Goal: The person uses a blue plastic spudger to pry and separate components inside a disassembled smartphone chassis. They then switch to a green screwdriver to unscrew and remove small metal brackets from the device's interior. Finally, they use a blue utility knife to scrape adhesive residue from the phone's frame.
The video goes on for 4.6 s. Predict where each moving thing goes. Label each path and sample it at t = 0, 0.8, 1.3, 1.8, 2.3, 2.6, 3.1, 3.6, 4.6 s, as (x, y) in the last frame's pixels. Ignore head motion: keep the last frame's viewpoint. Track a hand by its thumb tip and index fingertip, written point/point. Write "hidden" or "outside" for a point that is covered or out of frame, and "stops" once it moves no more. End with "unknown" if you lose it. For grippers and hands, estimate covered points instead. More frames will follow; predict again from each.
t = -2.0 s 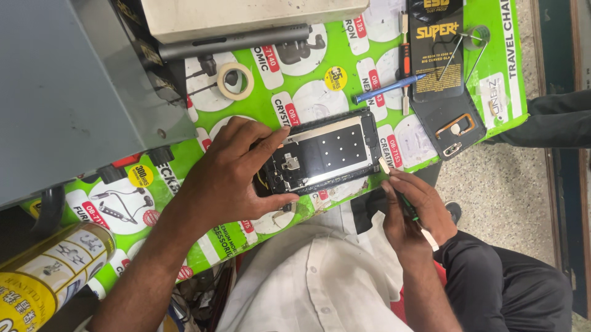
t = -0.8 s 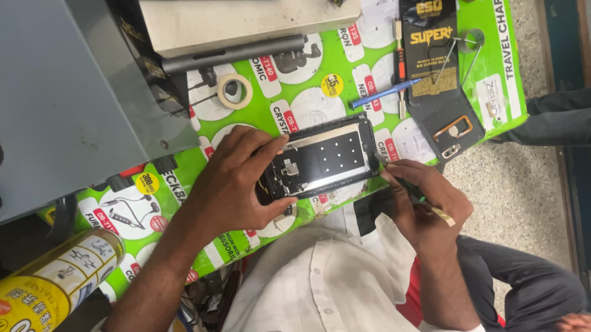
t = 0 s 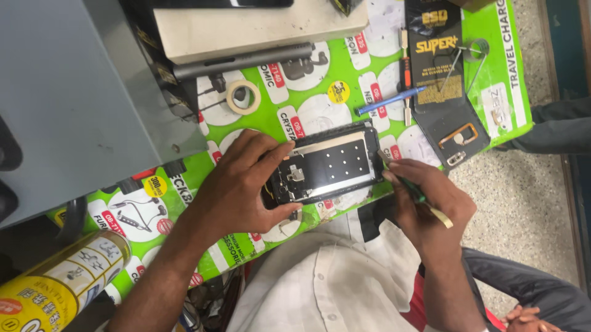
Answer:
green-handled metal pry tool: (413, 189) (418, 189) (410, 167) (410, 180) (410, 176) (406, 169) (410, 172) (424, 168) (408, 103)
left hand: (294, 210)/(290, 146) (292, 213)/(290, 146) (292, 213)/(288, 150) (290, 211)/(288, 147) (288, 209)/(284, 144) (289, 213)/(289, 146) (292, 211)/(284, 120) (290, 213)/(288, 151) (300, 215)/(286, 136)
right hand: (389, 167)/(395, 159) (392, 165)/(398, 162) (387, 156)/(393, 150) (389, 162)/(398, 157) (386, 162)/(395, 154) (387, 154)/(395, 146) (388, 158)/(394, 154) (398, 160)/(405, 153) (386, 117)/(465, 65)

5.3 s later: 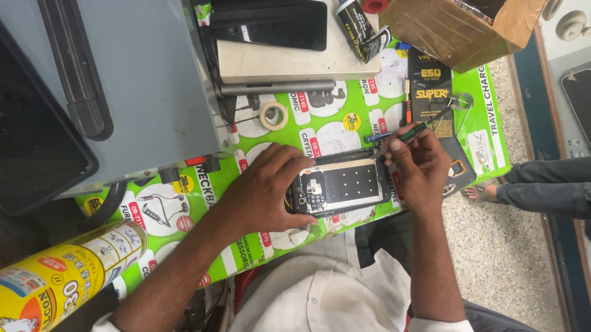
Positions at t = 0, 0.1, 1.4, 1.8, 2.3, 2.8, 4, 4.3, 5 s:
green-handled metal pry tool: (413, 132) (413, 132) (389, 145) (418, 144) (391, 143) (391, 148) (405, 147) (399, 145) (409, 144)
right hand: (393, 142)/(398, 135) (392, 141)/(397, 135) (372, 156)/(376, 146) (396, 151)/(405, 142) (368, 154)/(375, 144) (369, 156)/(377, 147) (381, 153)/(391, 145) (375, 153)/(383, 144) (387, 148)/(405, 134)

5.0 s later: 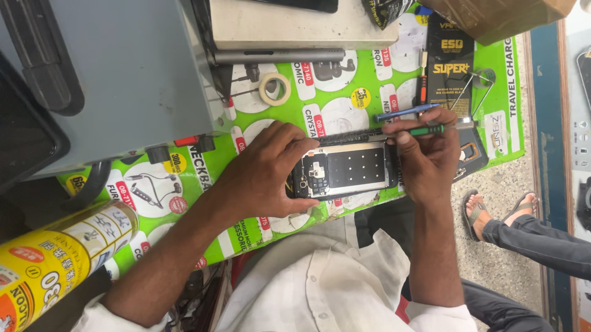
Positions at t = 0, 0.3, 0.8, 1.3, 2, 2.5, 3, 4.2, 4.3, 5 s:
green-handled metal pry tool: (426, 130) (422, 118) (414, 115) (406, 116) (408, 120) (400, 124) (415, 121) (325, 89) stops
thick blue glue-removal tool: hidden hidden hidden hidden hidden hidden hidden (406, 65) (406, 65) (391, 68)
right hand: (400, 132)/(423, 118) (400, 123)/(417, 108) (395, 122)/(409, 107) (388, 124)/(404, 111) (391, 128)/(406, 113) (384, 130)/(401, 116) (390, 130)/(408, 116) (368, 114)/(377, 79) (393, 94)/(399, 65) (387, 82)/(406, 55)

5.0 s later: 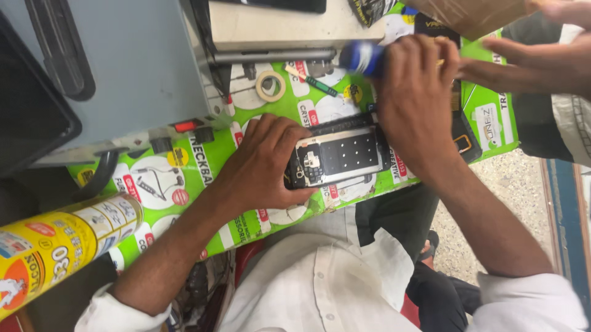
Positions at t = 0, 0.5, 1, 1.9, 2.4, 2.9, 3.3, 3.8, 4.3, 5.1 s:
thick blue glue-removal tool: (380, 61) (378, 217) (344, 233) (340, 216) (333, 213) (345, 211) (336, 213) stops
left hand: (308, 192)/(306, 134) (306, 192)/(304, 125) (304, 192)/(301, 130) (313, 184)/(311, 135) (318, 189)/(319, 134) stops
right hand: (378, 76)/(394, 49) (404, 201)/(365, 186) (339, 222)/(339, 198) (332, 217)/(349, 191) (326, 221)/(339, 190) (336, 220)/(351, 190) (331, 223)/(344, 191) (331, 222)/(344, 191) stops

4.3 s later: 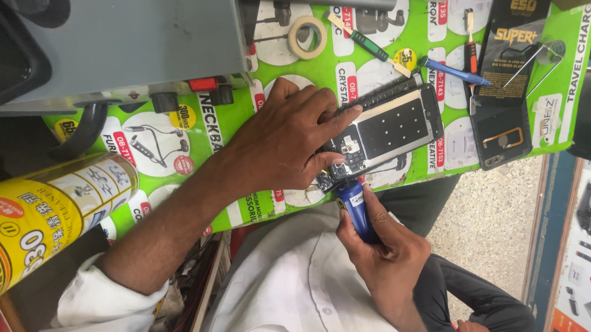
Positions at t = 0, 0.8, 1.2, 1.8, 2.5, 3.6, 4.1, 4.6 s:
thick blue glue-removal tool: (357, 210) (362, 206) (374, 204) (374, 205) (372, 206) (379, 199) (408, 192) (373, 202)
left hand: (339, 169)/(356, 113) (338, 170)/(355, 112) (335, 170)/(355, 113) (334, 169)/(358, 112) (336, 173)/(357, 111) (334, 187)/(343, 113) stops
right hand: (343, 214)/(366, 182) (346, 212)/(369, 179) (359, 207)/(384, 178) (360, 207)/(387, 178) (358, 212)/(382, 181) (363, 203)/(391, 175) (391, 191)/(423, 168) (358, 207)/(383, 176)

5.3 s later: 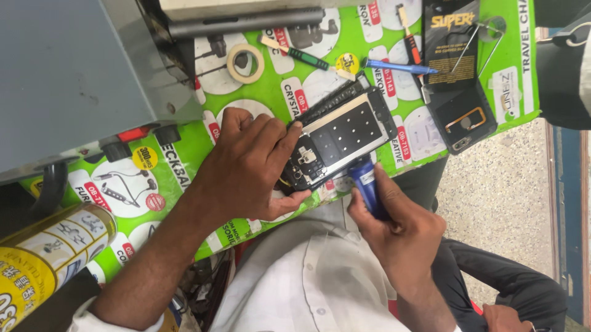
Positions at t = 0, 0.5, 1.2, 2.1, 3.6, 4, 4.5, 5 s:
disassembled smartphone chassis: (336, 141) (334, 141) (335, 143) (335, 144) (327, 150) (330, 145) (328, 137) (338, 142)
thick blue glue-removal tool: (369, 190) (367, 187) (373, 187) (351, 200) (378, 187) (369, 189) (415, 196) (371, 198)
left hand: (302, 197)/(294, 126) (300, 196)/(293, 128) (300, 196)/(294, 127) (298, 196)/(293, 127) (292, 196)/(292, 126) (292, 194)/(292, 122) (324, 229)/(346, 199) (312, 193)/(318, 113)
right hand: (354, 193)/(379, 163) (352, 195)/(379, 164) (358, 193)/(384, 162) (340, 207)/(361, 175) (362, 189)/(387, 160) (356, 196)/(381, 166) (405, 196)/(433, 172) (359, 204)/(381, 174)

